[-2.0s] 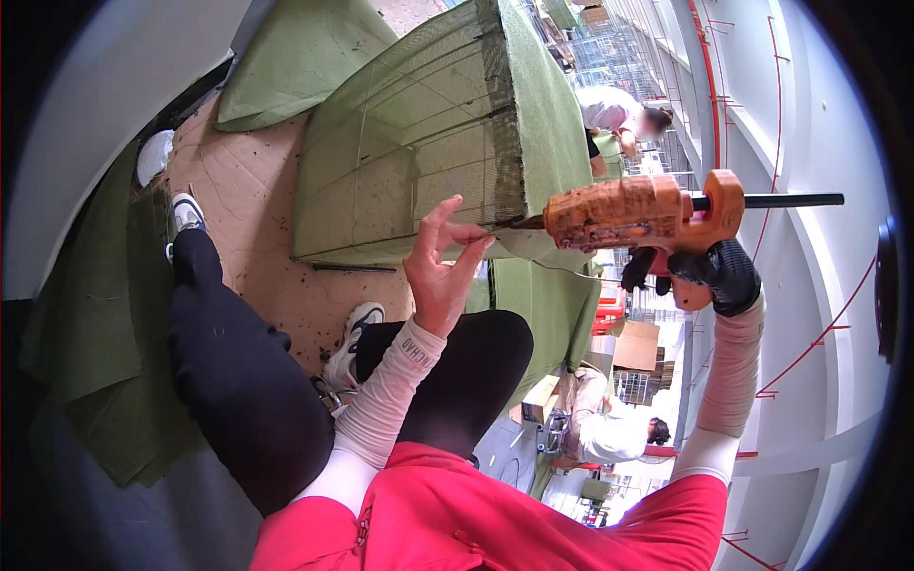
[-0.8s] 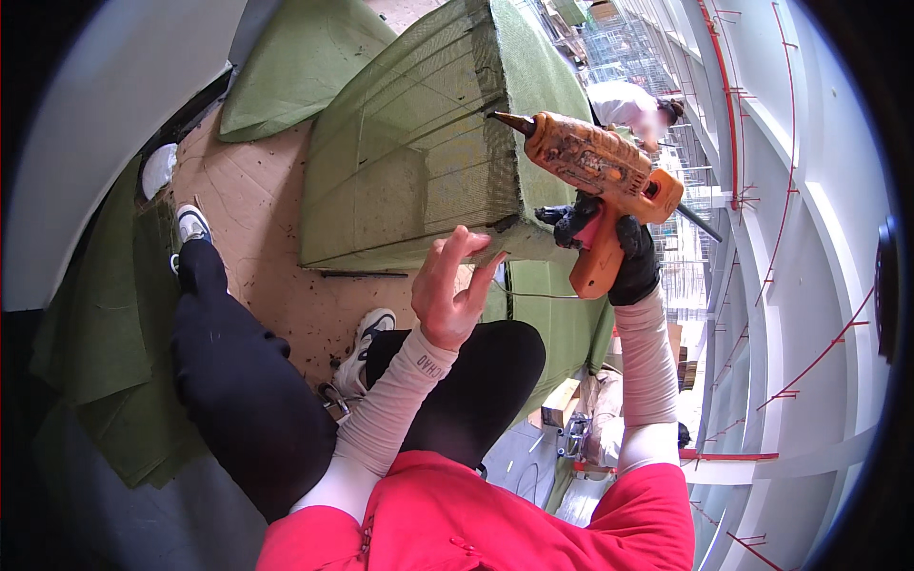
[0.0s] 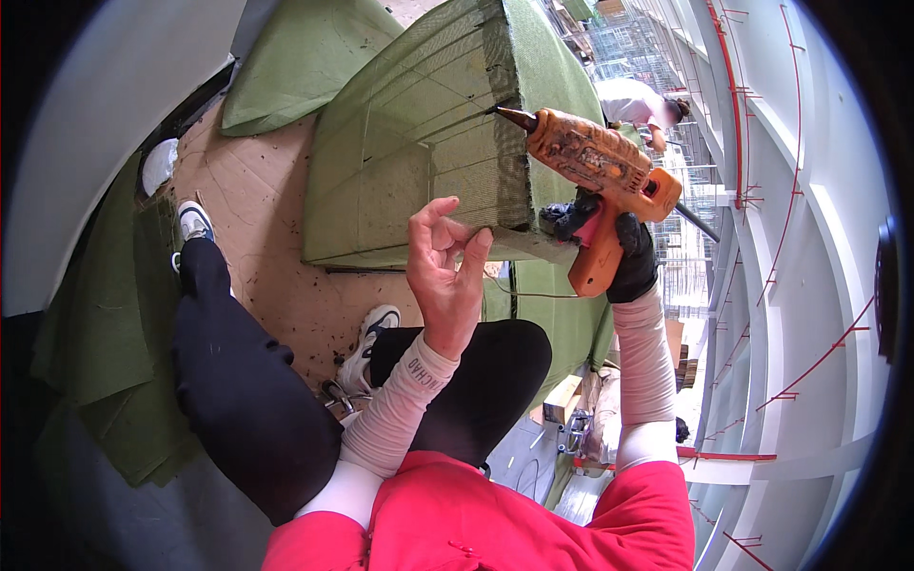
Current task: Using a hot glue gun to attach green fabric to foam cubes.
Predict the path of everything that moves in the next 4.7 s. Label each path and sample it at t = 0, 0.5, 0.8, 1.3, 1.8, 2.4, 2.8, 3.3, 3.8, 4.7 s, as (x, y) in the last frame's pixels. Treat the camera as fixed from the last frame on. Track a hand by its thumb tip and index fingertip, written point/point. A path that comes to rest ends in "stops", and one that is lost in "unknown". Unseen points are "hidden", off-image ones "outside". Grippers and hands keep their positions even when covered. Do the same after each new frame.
orange hot glue gun: (600, 166) (600, 169) (608, 168) (666, 186) (627, 175) (634, 171) (671, 203) (702, 229) (663, 349) (611, 373)
left hand: (492, 234)/(454, 200) (492, 216)/(467, 189) (496, 218)/(476, 186) (501, 220)/(469, 190) (503, 221)/(470, 192) (503, 219)/(471, 189) (504, 214)/(484, 199) (503, 212)/(490, 205) (496, 212)/(495, 209) (504, 232)/(498, 207)
right hand: (625, 223)/(596, 181) (626, 224)/(584, 184) (636, 225)/(600, 184) (714, 240)/(711, 184) (677, 224)/(662, 155) (675, 225)/(658, 157) (717, 261)/(708, 201) (729, 279)/(693, 232) (660, 375)/(649, 353) (610, 393)/(603, 377)

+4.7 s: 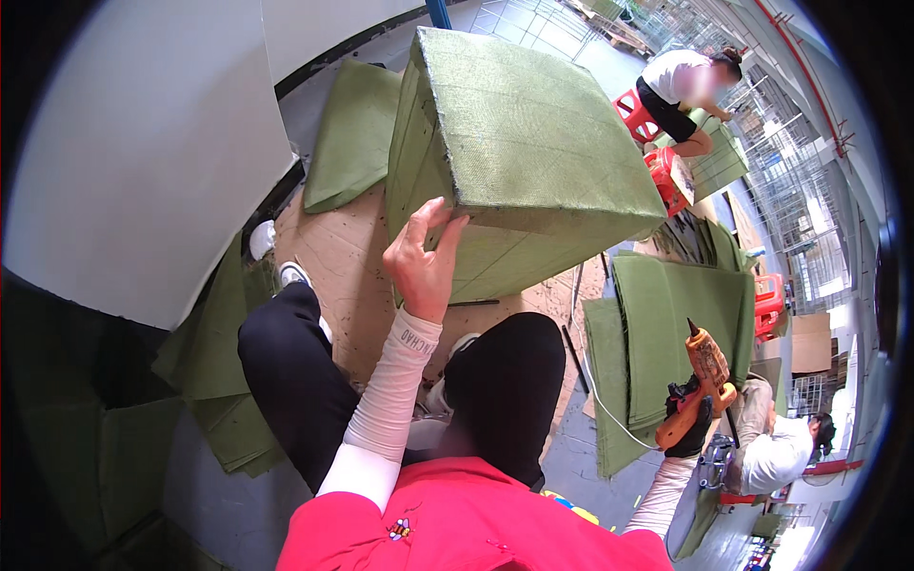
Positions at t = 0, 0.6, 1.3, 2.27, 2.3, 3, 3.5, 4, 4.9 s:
orange hot glue gun: (707, 374) (664, 374) (653, 375) (667, 374) (668, 370) (674, 367) (668, 367) (643, 344) (655, 354)
left hand: (458, 221)/(436, 201) (439, 216)/(425, 203) (439, 209)/(418, 190) (449, 210)/(425, 182) (449, 211)/(427, 183) (457, 216)/(449, 213) (455, 221)/(448, 214) (450, 235)/(446, 216) (465, 243)/(446, 212)
right hand: (707, 399)/(700, 381) (658, 401)/(650, 386) (649, 402)/(642, 384) (667, 402)/(654, 381) (668, 401)/(656, 381) (676, 398)/(666, 379) (670, 397)/(657, 377) (624, 372)/(630, 352) (655, 379)/(641, 364)

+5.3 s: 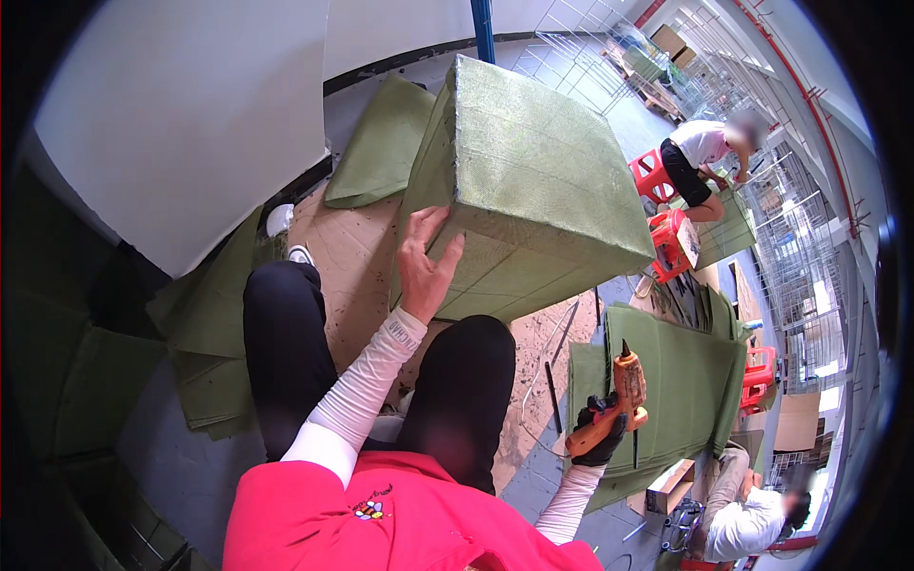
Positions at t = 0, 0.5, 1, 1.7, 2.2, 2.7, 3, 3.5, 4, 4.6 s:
orange hot glue gun: (627, 391) (628, 394) (628, 397) (621, 393) (541, 324) (539, 296) (530, 293) stops
left hand: (458, 237)/(446, 210) (461, 241)/(445, 208) (461, 240)/(438, 205) (467, 234)/(444, 207) (459, 220)/(439, 204) (445, 220)/(427, 197) (442, 220)/(417, 190) (446, 233)/(414, 191) (434, 198)/(410, 156) (434, 201)/(419, 149)
right hand: (625, 415)/(612, 400) (625, 419)/(614, 403) (626, 420)/(613, 405) (602, 417)/(606, 403) (539, 351)/(534, 333) (531, 322)/(529, 302) (506, 320)/(512, 307) (522, 320)/(521, 298) stops

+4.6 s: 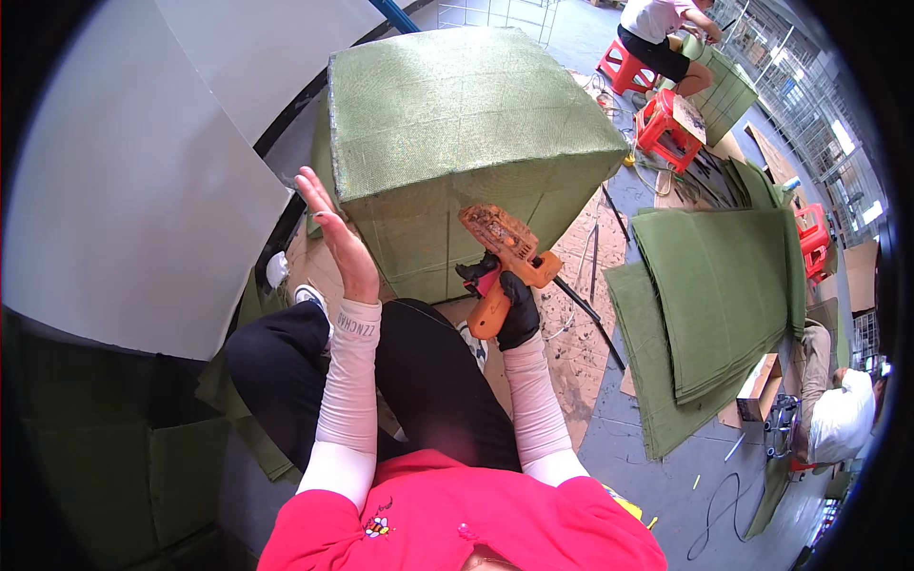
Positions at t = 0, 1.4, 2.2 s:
left hand: (316, 220)/(301, 173) (412, 200)/(388, 150) unknown

